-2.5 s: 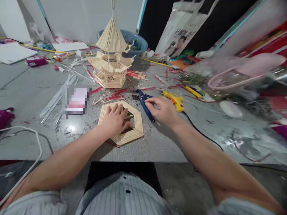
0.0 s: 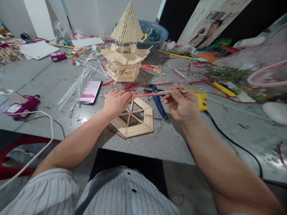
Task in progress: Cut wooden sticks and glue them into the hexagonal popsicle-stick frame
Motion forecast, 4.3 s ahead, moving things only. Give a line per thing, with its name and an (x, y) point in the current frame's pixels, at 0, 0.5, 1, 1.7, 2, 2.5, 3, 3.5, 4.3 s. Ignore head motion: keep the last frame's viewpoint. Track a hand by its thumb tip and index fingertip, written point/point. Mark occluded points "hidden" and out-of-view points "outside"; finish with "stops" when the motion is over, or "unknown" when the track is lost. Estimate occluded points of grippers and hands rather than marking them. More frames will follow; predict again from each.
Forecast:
long wooden chopstick: (157, 93) (160, 96) (164, 92) (177, 79) (154, 91) (155, 88) (136, 72) (139, 77) (135, 75)
long wooden chopstick: (157, 94) (162, 97) (166, 93) (177, 80) (157, 89) (162, 93) (161, 82) (148, 80) (148, 80)
red chopstick wrapper: (143, 95) (148, 98) (149, 95) (167, 83) (160, 90) (146, 103) (145, 106) (142, 107) (158, 66)
left hand: (134, 97)/(129, 97) (137, 100)/(130, 103) (138, 99)/(133, 100) (109, 80)/(108, 82) (130, 93)/(128, 84) (132, 96)/(130, 97) (120, 87)/(120, 88) (123, 91)/(125, 92) (122, 90)/(123, 90)
right hand: (172, 90)/(170, 91) (161, 96)/(158, 96) (173, 87)/(162, 92) (214, 74)/(196, 82) (183, 83)/(171, 89) (179, 86)/(161, 91) (163, 87)/(157, 84) (147, 97)/(144, 92) (158, 71)/(158, 69)

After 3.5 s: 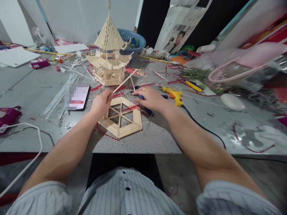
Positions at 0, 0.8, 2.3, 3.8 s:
hexagonal wooden stick frame: (120, 116) (120, 116) (120, 116) (114, 110)
long wooden chopstick: (124, 82) (121, 80) (141, 102) (135, 113)
red chopstick wrapper: (130, 109) (140, 71) hidden hidden
left hand: (112, 95)/(113, 96) (110, 94)/(111, 95) (130, 118)/(131, 117) (121, 117)/(121, 116)
right hand: (134, 99)/(131, 95) (141, 76)/(140, 73) (142, 92)/(148, 82) (128, 114)/(128, 115)

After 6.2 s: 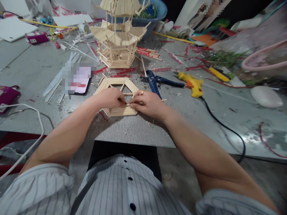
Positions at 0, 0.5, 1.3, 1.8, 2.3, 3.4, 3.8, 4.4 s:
long wooden chopstick: (143, 103) (144, 103) (144, 103) (144, 103) (144, 103) (148, 97) (149, 87) (142, 54)
left hand: (123, 106)/(122, 106) (123, 106)/(123, 106) (123, 106)/(122, 106) (123, 106)/(122, 107) (123, 106)/(122, 106) (128, 98)/(126, 100) (127, 90)/(126, 94) (119, 77)/(118, 81)
right hand: (131, 105)/(129, 105) (130, 105)/(128, 106) (130, 105)/(128, 106) (130, 105)/(128, 105) (130, 105)/(128, 106) (133, 99)/(131, 100) (143, 87)/(141, 81) (154, 86)/(157, 89)

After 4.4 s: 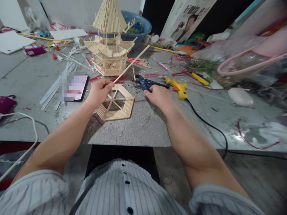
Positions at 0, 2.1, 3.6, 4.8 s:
blue cutting pliers: (148, 85) hidden (127, 90) (126, 90)
long wooden chopstick: (130, 65) (130, 49) (142, 57) (138, 58)

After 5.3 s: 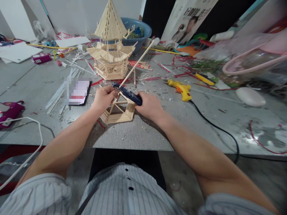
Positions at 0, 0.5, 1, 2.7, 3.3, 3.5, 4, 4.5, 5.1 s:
blue cutting pliers: (128, 94) (128, 94) (129, 94) (129, 93) (129, 91) (129, 91) (130, 93) (130, 94) (143, 90)
long wooden chopstick: (135, 64) (135, 66) (136, 64) (135, 66) (131, 70) (130, 72) (128, 76) (142, 81) (142, 81)
short wooden stick piece: hidden hidden hidden hidden hidden hidden hidden (118, 89) (120, 108)
left hand: (118, 92)/(117, 97) (119, 92)/(118, 97) (118, 91)/(117, 98) (118, 90)/(119, 94) (119, 88)/(119, 94) (119, 88)/(117, 95) (118, 89)/(116, 96) (119, 89)/(117, 96) (121, 108)/(120, 110)
right hand: (136, 105)/(134, 99) (137, 105)/(135, 101) (136, 104)/(135, 97) (134, 102)/(135, 101) (132, 102)/(135, 102) (127, 98)/(136, 104) (131, 86)/(137, 106) (132, 86)/(136, 106) (142, 92)/(153, 93)

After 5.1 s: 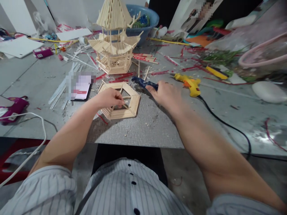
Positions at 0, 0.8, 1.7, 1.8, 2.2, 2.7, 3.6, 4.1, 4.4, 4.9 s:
short wooden stick piece: (123, 104) (123, 107) (123, 109) stops
left hand: (123, 104)/(122, 106) (122, 109)/(120, 111) (123, 110)/(120, 111) (123, 110)/(120, 111) (123, 110)/(120, 110) (123, 110)/(120, 110) (122, 110)/(121, 111) stops

